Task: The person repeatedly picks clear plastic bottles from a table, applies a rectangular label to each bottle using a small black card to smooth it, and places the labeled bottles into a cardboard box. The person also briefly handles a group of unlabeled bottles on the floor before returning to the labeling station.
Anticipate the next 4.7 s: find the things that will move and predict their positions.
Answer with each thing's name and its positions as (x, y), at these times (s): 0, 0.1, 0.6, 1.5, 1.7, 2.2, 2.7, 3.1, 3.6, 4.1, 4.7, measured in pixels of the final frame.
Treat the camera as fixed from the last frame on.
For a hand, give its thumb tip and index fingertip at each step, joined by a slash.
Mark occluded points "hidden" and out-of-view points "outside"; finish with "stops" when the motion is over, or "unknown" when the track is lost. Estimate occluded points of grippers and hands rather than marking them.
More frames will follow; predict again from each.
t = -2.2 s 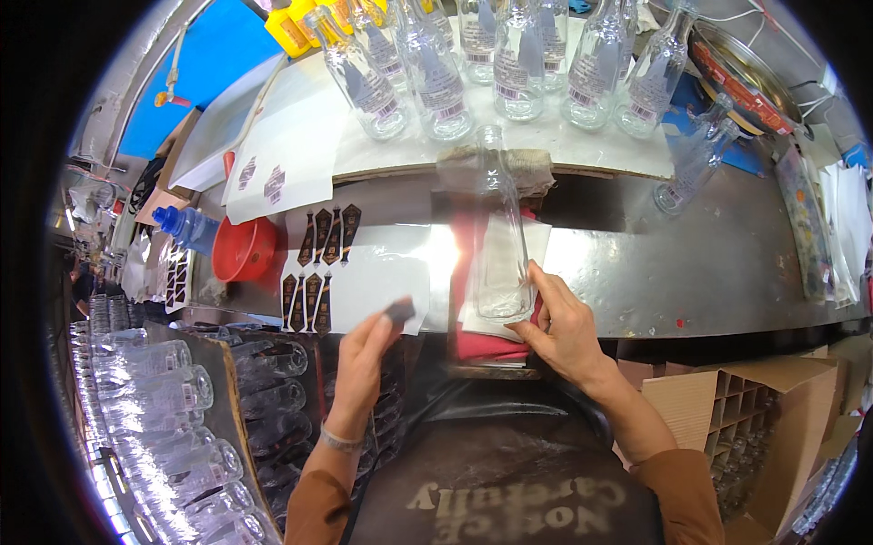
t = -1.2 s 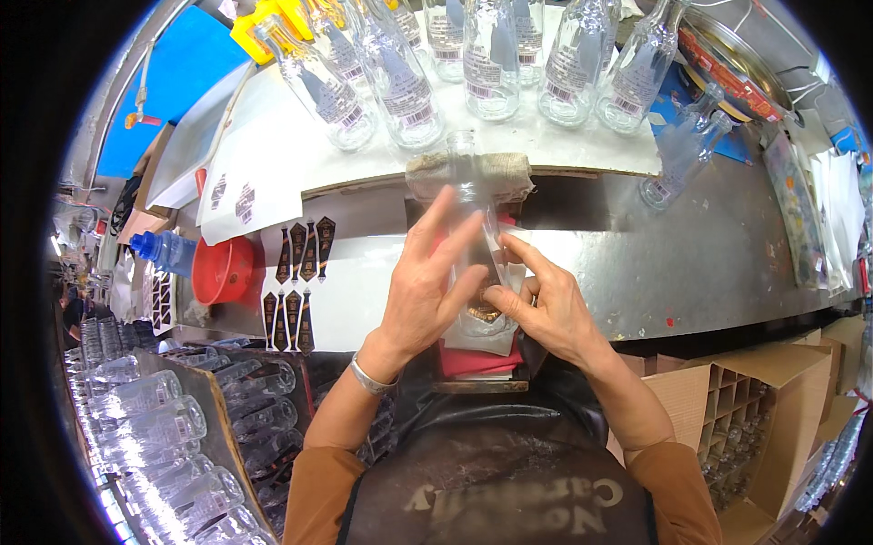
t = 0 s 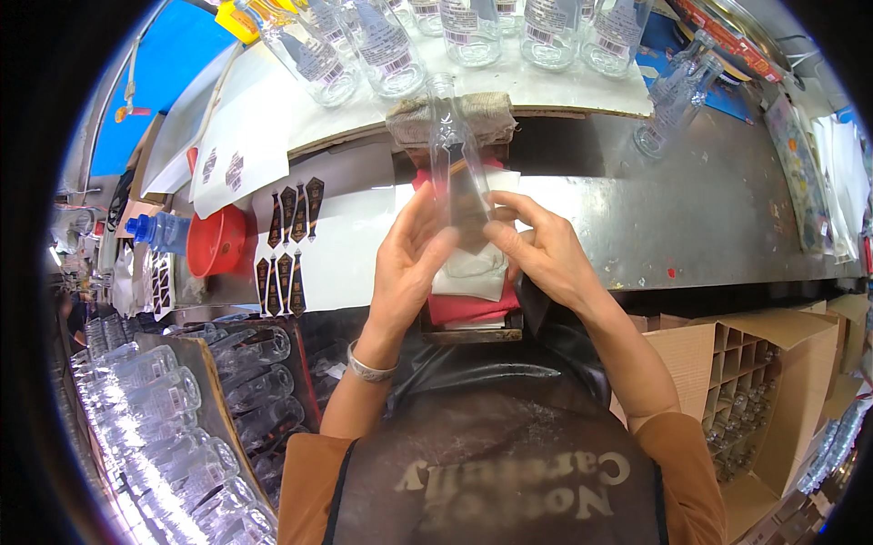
black tie-shaped label: (467, 211) (466, 211) (465, 208) (467, 222) (470, 220) (473, 221) (468, 222) (465, 222) (468, 223) (478, 219) (481, 221)
black smoothing card: (532, 300) (530, 299) (529, 299) (528, 304) (535, 301) (486, 118) (466, 235) (495, 230) (496, 131) (540, 200) (527, 199)
left hand: (451, 239)/(428, 187) (456, 231)/(435, 183) (455, 231)/(435, 184) (459, 196)/(448, 143) (459, 196)/(446, 142) (463, 200)/(415, 133) (412, 174)/(412, 147) (423, 140)/(476, 161) (432, 141)/(477, 161) (440, 133)/(480, 149) (439, 140)/(476, 153)
right hand: (491, 231)/(492, 201) (487, 228)/(488, 203) (487, 229)/(488, 204) (487, 232)/(489, 204) (508, 214)/(503, 201) (493, 118)/(483, 86) (484, 219)/(447, 203) (505, 226)/(489, 195) (510, 121)/(507, 93) (506, 119)/(509, 161) (466, 136)/(485, 176)

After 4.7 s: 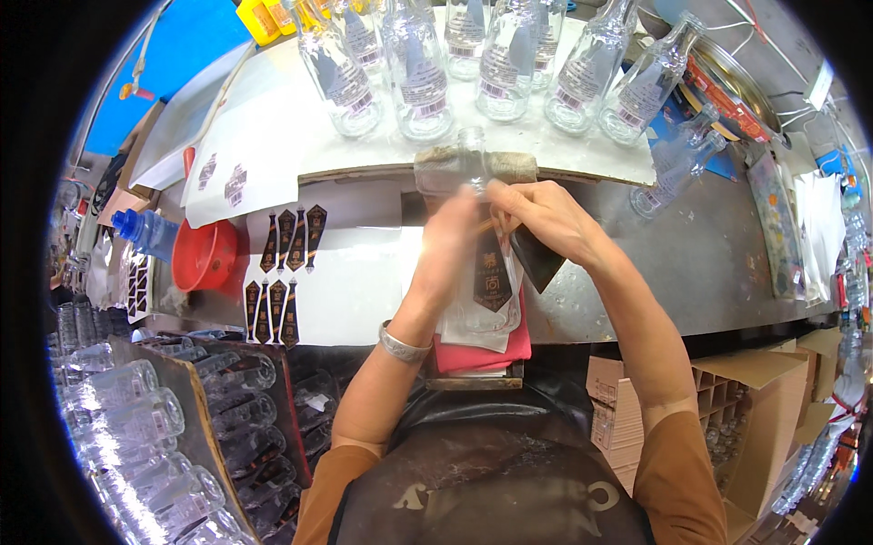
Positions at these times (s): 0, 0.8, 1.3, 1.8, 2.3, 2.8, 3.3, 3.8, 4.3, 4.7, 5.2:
black smoothing card: (536, 256) (515, 304) (497, 344) (541, 302) (536, 323) (531, 341) (516, 351) (518, 348) (520, 349) (519, 350) (534, 319)
left hand: (459, 188)/(490, 205) (500, 336)/(449, 241) (491, 335)/(445, 242) (486, 334)/(463, 252) (491, 333)/(450, 252) (456, 206)/(468, 204) (458, 201)/(480, 215) (456, 205)/(475, 207) (465, 212)/(479, 208) (465, 209)/(476, 209) (465, 222)/(466, 206)
right hand: (489, 190)/(496, 228) (493, 264)/(482, 256) (504, 329)/(495, 325) (531, 304)/(523, 275) (495, 273)/(487, 259) (504, 279)/(510, 258) (475, 294)/(507, 256) (478, 295)/(504, 259) (481, 297)/(505, 264) (480, 297)/(504, 261) (516, 271)/(513, 253)

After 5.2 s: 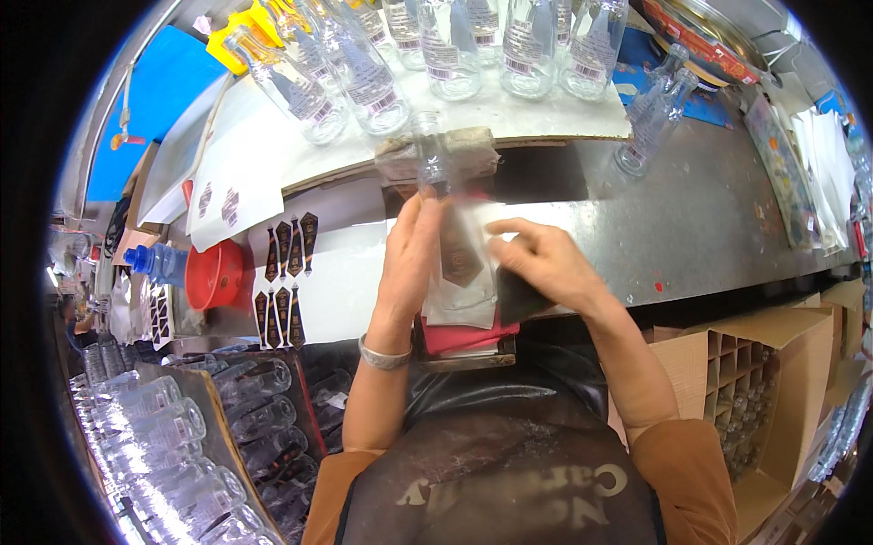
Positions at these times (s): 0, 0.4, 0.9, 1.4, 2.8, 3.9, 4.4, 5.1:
black smoothing card: (520, 293) (465, 172) (488, 248) (509, 319) (540, 288) (461, 253) (462, 179) hidden
left hand: (435, 205)/(440, 190) (466, 293)/(409, 224) (481, 318)/(406, 232) (478, 312)/(426, 224) (479, 309)/(459, 237) (480, 311)/(416, 230) (481, 311)/(394, 231) (484, 301)/(425, 230)
right hand: (492, 246)/(492, 229) (481, 167)/(454, 136) (479, 297)/(453, 289) (529, 307)/(507, 291) (498, 227)/(491, 236) (468, 252)/(439, 221) (475, 214)/(462, 197) (505, 278)/(500, 258)

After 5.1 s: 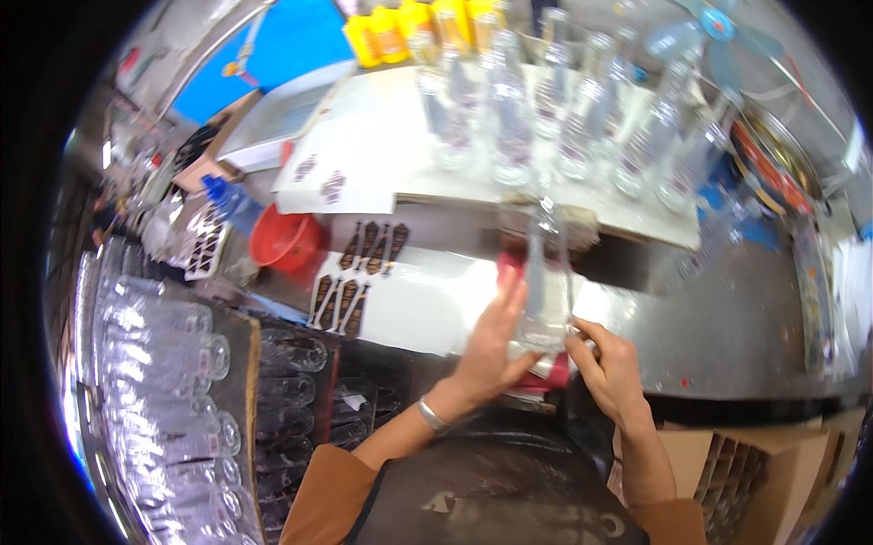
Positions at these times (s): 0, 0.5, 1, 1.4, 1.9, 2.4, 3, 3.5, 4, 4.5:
black smoothing card: hidden hidden hidden hidden hidden hidden (567, 368) (573, 374) (568, 372) (600, 297)
clear barcode label: (333, 187) (333, 187) (338, 195) (336, 196) (410, 228) (551, 296) (547, 291) (549, 296) stops
left hand: (546, 354)/(520, 279) (372, 221)/(340, 193) (340, 222)/(340, 206) (343, 214)/(339, 197) (440, 271)/(440, 235) (533, 323)/(544, 282) (530, 306)/(539, 259) (531, 310)/(540, 264) unknown
right hand: (570, 339)/(569, 322) (589, 349)/(595, 327) (558, 367)/(579, 311) (552, 356)/(573, 301) (548, 359)/(569, 308) (544, 359)/(565, 304) (547, 312)/(562, 279) (556, 313)/(563, 277) (555, 313)/(562, 279) (613, 277)/(602, 274)

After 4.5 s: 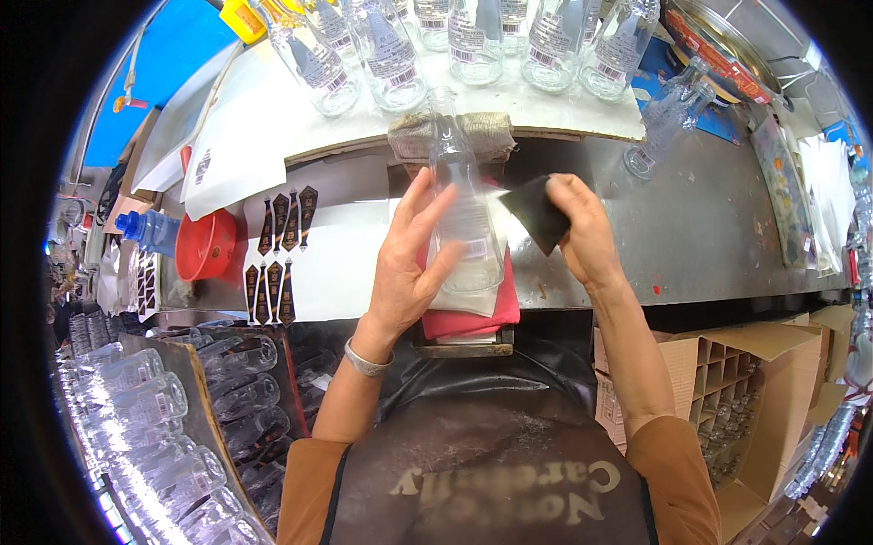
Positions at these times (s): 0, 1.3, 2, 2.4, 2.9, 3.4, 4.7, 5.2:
clear glass bottle: (461, 202) (469, 202) (447, 207) (462, 207) (429, 275) (225, 499) hidden hidden
black smoothing card: (536, 211) (480, 146) (508, 164) (513, 220) (519, 312) (446, 340) (655, 311) hidden
clear barcode label: (468, 229) (474, 230) (446, 234) (469, 232) hidden hidden hidden hidden
left hand: (460, 245)/(454, 189) (458, 307)/(414, 217) (457, 111)/(432, 92) (471, 108)/(435, 90) (373, 245)/(353, 185) (156, 511)/(138, 488) outside unknown
right hand: (547, 186)/(533, 184) (480, 200)/(478, 183) (510, 174)/(510, 148) (490, 180)/(477, 166) (538, 314)/(524, 288) (455, 332)/(437, 314) (679, 289)/(661, 292) (704, 421)/(715, 425)

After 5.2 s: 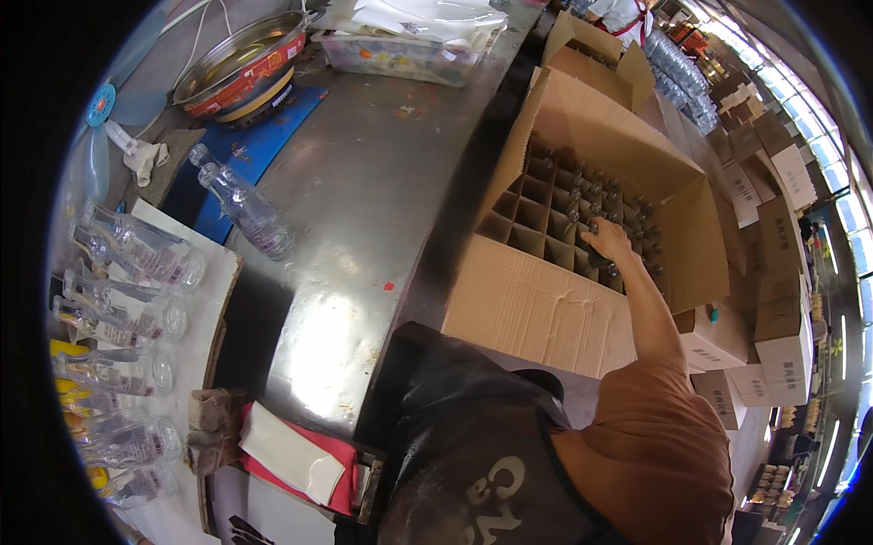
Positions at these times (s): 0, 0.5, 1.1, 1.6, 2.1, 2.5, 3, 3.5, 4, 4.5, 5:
black smoothing card: hidden hidden (287, 425) (328, 445) (359, 458) (368, 456) (374, 431) (381, 407) (383, 413) (386, 408) (386, 402)
clear glass bottle: (595, 229) (571, 220) (254, 466) (254, 469) (248, 460) stops
black tie-shaped label: (249, 529) (249, 529) (249, 529) (249, 529) (249, 529) (249, 529) (283, 534) (304, 535) (314, 535) (313, 540) (293, 536)
right hand: (579, 231)/(590, 216) (561, 205)/(571, 196) (212, 434)/(198, 403) (312, 467)/(275, 443) (305, 456)/(276, 431) (314, 452)/(279, 422) (320, 406)/(302, 393) (323, 396)/(314, 386) (328, 402)/(316, 392) (333, 395)/(324, 387) (331, 389)/(322, 384)

